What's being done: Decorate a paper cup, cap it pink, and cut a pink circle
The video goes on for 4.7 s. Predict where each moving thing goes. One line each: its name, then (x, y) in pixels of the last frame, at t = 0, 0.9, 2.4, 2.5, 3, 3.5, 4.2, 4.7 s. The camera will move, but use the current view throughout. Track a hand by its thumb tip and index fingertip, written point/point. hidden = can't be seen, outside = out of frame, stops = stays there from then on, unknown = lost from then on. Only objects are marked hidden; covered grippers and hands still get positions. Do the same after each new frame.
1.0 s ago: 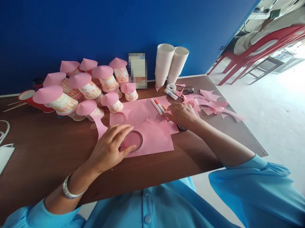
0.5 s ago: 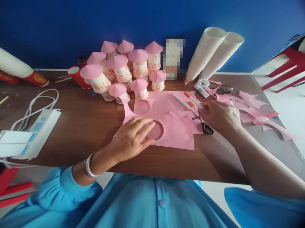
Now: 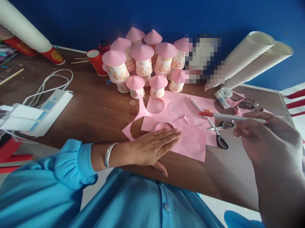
white marker with red end: (234, 118) (284, 106) (179, 108) (167, 109) (157, 112) (168, 108) (189, 118) (195, 130)
red marker cap: (206, 114) (169, 107) (180, 107) stops
left hand: (167, 179)/(181, 139) (176, 110)/(171, 111) (167, 177)/(180, 140) (167, 177)/(180, 140) (166, 178)/(180, 140) (165, 181)/(181, 140) (160, 179)/(182, 138) (159, 177)/(183, 137)
right hand: (241, 123)/(245, 117) outside/(291, 103) (180, 102)/(182, 106) (167, 102)/(170, 107) (151, 105)/(160, 111) (165, 102)/(171, 106) (192, 113)/(192, 119) (199, 128)/(198, 131)

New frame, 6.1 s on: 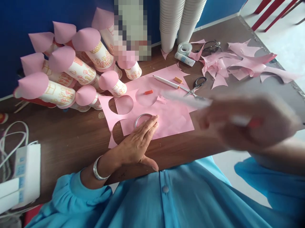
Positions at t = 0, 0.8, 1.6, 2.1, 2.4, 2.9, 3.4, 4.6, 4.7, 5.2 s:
white marker with red end: (210, 108) (139, 113) (140, 117) (127, 114) (107, 142) (125, 155) (114, 151) (120, 147) (121, 149) (130, 154)
left hand: (158, 171)/(160, 124) (159, 173)/(160, 125) (138, 120)/(145, 115) (133, 126)/(136, 125) (108, 145)/(102, 145) (124, 159)/(121, 160) (116, 156)/(110, 159) (119, 154)/(121, 155) (121, 156)/(122, 157) (127, 166)/(129, 167)
right hand: (200, 113)/(189, 123) (151, 131)/(136, 118) (153, 133)/(137, 117) (153, 133)/(132, 112) (153, 133)/(134, 116) (152, 135)/(135, 120) stops

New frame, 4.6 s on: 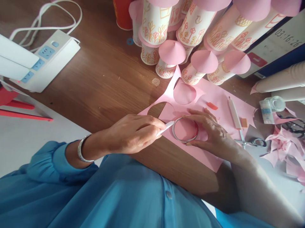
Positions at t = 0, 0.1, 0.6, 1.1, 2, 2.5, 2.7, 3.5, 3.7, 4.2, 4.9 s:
metal ring: (185, 129) (185, 129) (187, 130) (189, 130) (193, 131) (193, 130) (192, 131) (193, 131) (193, 131) (193, 133) (200, 135)
white marker with red end: (163, 129) (163, 131) (164, 142) (168, 154) (175, 149) (173, 147) (170, 146) (161, 139) (166, 133) (212, 110) (223, 88)
left hand: (157, 133)/(160, 138) (155, 136)/(159, 140) (154, 150)/(156, 154) (153, 159)/(158, 162) (160, 151)/(167, 156) (160, 149)/(168, 153) (158, 147)/(162, 153) (145, 139)/(150, 144) (150, 133)/(154, 137) (195, 112)/(199, 110) (221, 88)/(206, 82)
right hand: (185, 140)/(184, 117) (185, 140)/(184, 117) (185, 141)/(184, 117) (185, 141)/(183, 116) (185, 142)/(184, 115) (185, 142)/(183, 115) (185, 141)/(183, 115) (186, 141)/(183, 115) (185, 141)/(184, 114) (184, 142)/(188, 112) (217, 104)/(210, 108)

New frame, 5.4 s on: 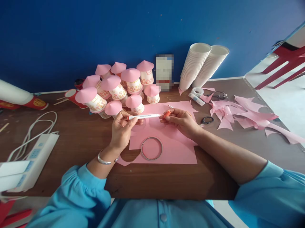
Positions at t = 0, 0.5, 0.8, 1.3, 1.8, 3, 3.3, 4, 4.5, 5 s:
metal ring: (152, 148) (152, 148) (152, 148) (152, 148) (152, 148) (153, 148) (153, 145) (154, 116) (165, 113) (166, 120)
white marker with red end: (144, 117) (144, 118) (144, 118) (147, 119) (151, 120) (188, 102) stops
red marker cap: (166, 115) (166, 117) (169, 114) (168, 116) (167, 117) (197, 106) stops
pink paper sheet with circular cutouts: (159, 145) (159, 145) (159, 145) (159, 145) (159, 145) (159, 145) (159, 145) (160, 145) (160, 146) (158, 159)
left hand: (137, 118)/(132, 119) (138, 120)/(132, 121) (138, 120)/(132, 121) (140, 122)/(135, 122) (143, 125)/(138, 123) (154, 160)/(161, 133) (152, 156)/(159, 137) (157, 124)/(156, 107) (167, 118)/(167, 104) (161, 150)/(162, 139)
right hand: (166, 116)/(166, 116) (163, 121)/(165, 118) (169, 113)/(170, 113) (168, 114)/(169, 115) (167, 117)/(167, 117) (175, 117)/(174, 115) (171, 121)/(172, 120) (165, 137)/(163, 129) (169, 132)/(163, 132) (165, 146)/(167, 150)

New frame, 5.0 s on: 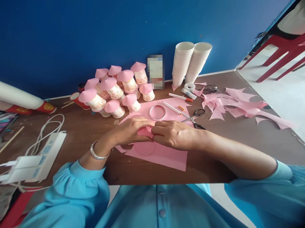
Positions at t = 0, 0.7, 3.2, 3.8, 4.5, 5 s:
pink paper sheet with circular cutouts: (152, 149) (147, 153) (94, 123) (90, 130) (93, 127) (90, 125)
black-handled scissors: (193, 118) (193, 118) (195, 121) (194, 120) (195, 121) (195, 126)
left hand: (154, 140)/(155, 130) (122, 132)/(127, 132) (114, 137)/(108, 131) (121, 144)/(118, 140) (111, 137)/(110, 129) (99, 129)/(104, 121)
right hand: (156, 135)/(159, 139) (166, 131)/(159, 139) (208, 125)/(200, 122) (212, 117)/(204, 119) (208, 124)/(203, 123) (200, 134)/(194, 125)

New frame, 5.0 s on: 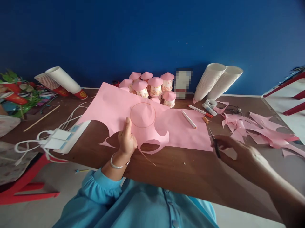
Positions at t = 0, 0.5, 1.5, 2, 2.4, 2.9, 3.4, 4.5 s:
pink paper sheet with circular cutouts: (126, 115) (132, 118) (117, 135) (117, 135) (117, 135) (117, 135) (116, 128) (112, 115)
black-handled scissors: (214, 141) (172, 130) (170, 141) (168, 141) (165, 147) (168, 140) (172, 137) (174, 136)
left hand: (126, 121)/(129, 116) (134, 125)/(135, 118) (126, 152)/(124, 144) unknown
right hand: (219, 150)/(212, 140) (171, 140)/(166, 128) (170, 150)/(166, 137) (166, 150)/(162, 139) (165, 154)/(161, 145) (169, 148)/(165, 138) (175, 145)/(168, 133) (174, 143)/(167, 133)

